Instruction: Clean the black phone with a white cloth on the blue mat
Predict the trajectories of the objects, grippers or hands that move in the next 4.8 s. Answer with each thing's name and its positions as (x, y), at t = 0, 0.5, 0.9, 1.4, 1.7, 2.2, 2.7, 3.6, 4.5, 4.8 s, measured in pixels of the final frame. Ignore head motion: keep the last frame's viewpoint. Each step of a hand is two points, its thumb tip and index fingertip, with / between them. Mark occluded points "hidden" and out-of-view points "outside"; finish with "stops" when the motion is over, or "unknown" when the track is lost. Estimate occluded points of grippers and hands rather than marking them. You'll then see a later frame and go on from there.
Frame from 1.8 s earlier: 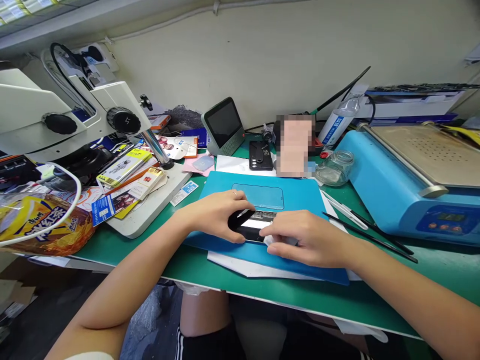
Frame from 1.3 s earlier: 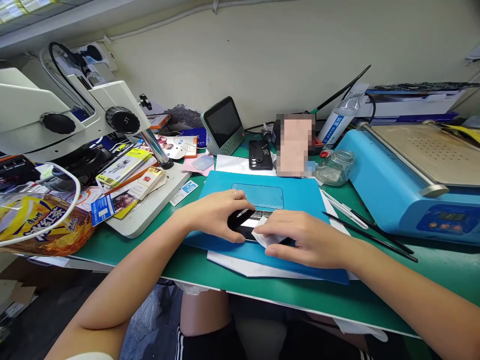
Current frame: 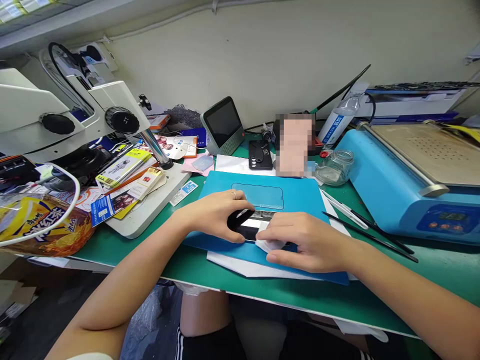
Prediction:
white cleaning cloth: (265, 243) (268, 231) (267, 222) (256, 235) (258, 237) (260, 220) (271, 235) (260, 223) (264, 241) (269, 238)
left hand: (242, 239)/(256, 212) (244, 241)/(257, 212) (242, 199)/(231, 208) (228, 203)/(215, 204) (225, 205)/(214, 204) (225, 205)/(216, 205) (226, 204)/(217, 207) (226, 204)/(218, 208) stops
right hand: (267, 253)/(258, 244) (268, 237)/(262, 235) (267, 235)/(265, 239) (266, 243)/(263, 245) (266, 245)/(264, 248) (265, 232)/(263, 235) (264, 238)/(260, 236) (265, 233)/(256, 227) (267, 242)/(258, 236) (267, 239)/(259, 233)

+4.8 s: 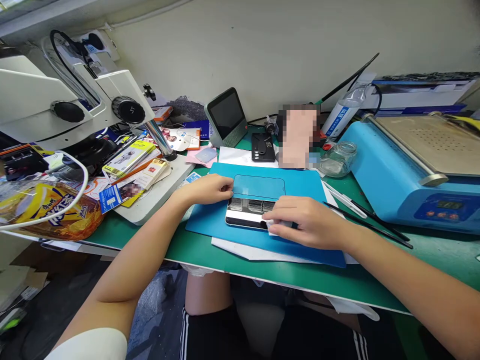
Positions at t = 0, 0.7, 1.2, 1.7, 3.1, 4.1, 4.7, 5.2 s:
white cleaning cloth: (271, 225) (264, 227) (269, 215) (261, 225) (258, 212) (259, 221) (267, 225) (269, 220)
right hand: (270, 226)/(262, 221) (267, 232)/(258, 225) (268, 221)/(262, 216) (266, 244)/(253, 224) (266, 231)/(255, 214) (269, 244)/(255, 220) (268, 240)/(255, 218) (268, 229)/(258, 215)

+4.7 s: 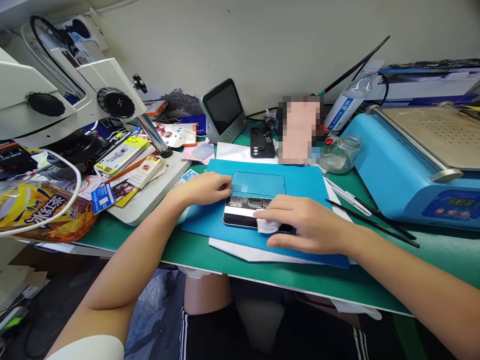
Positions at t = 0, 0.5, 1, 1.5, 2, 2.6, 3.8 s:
white cleaning cloth: (267, 224) (269, 219) (274, 225) (269, 226) (266, 211) (261, 209) (262, 218)
right hand: (267, 240)/(254, 216) (268, 229)/(257, 214) (268, 222)/(261, 215) (268, 219)/(259, 212) (269, 218)/(263, 214) (268, 225)/(266, 222) (268, 227)/(263, 224)

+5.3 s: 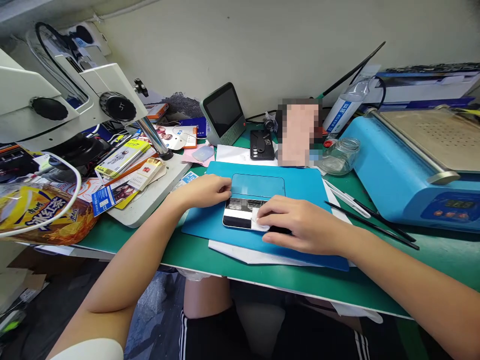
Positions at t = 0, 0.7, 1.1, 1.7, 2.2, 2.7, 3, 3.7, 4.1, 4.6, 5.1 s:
white cleaning cloth: (258, 220) (258, 220) (258, 217) (258, 220) (264, 211) (256, 221) (259, 224) (259, 227) (255, 223) (266, 212) (258, 224)
right hand: (266, 233)/(259, 225) (266, 232)/(258, 224) (266, 230)/(260, 224) (266, 230)/(259, 226) (268, 221)/(263, 222) (266, 230)/(256, 226) (266, 232)/(258, 228) (267, 231)/(263, 230) (263, 231)/(259, 231) (266, 221)/(265, 223) (265, 230)/(259, 228)

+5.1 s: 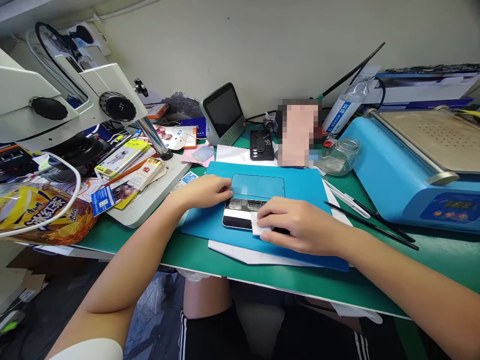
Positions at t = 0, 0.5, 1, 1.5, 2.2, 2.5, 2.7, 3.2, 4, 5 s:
white cleaning cloth: (258, 224) (265, 214) (258, 225) (263, 213) (267, 216) (265, 211) (258, 226) (263, 212) (253, 218) (253, 224)
right hand: (265, 231)/(259, 228) (267, 222)/(266, 226) (266, 232)/(259, 229) (266, 225)/(261, 223) (267, 223)/(267, 225) (268, 220)/(265, 221) (265, 232)/(261, 229) (267, 223)/(263, 223) (260, 250)/(249, 230) (259, 254)/(250, 230)

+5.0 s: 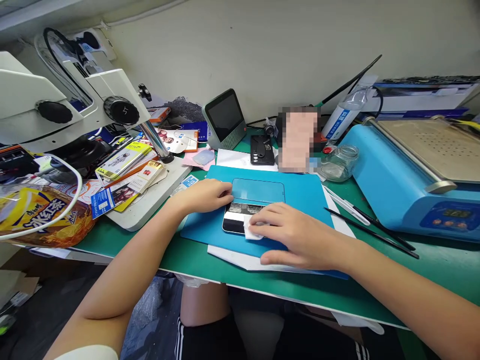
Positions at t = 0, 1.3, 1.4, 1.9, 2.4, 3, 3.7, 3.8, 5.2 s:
white cleaning cloth: (253, 229) (253, 229) (252, 219) (264, 219) (256, 230) (269, 223) (279, 224) (277, 227) (262, 229)
right hand: (259, 260)/(250, 236) (259, 252)/(252, 234) (260, 245)/(252, 228) (262, 235)/(259, 228) (262, 246)/(254, 233) (266, 231)/(268, 233) (273, 223)/(280, 233) (272, 227)/(280, 236) (269, 230)/(267, 236)

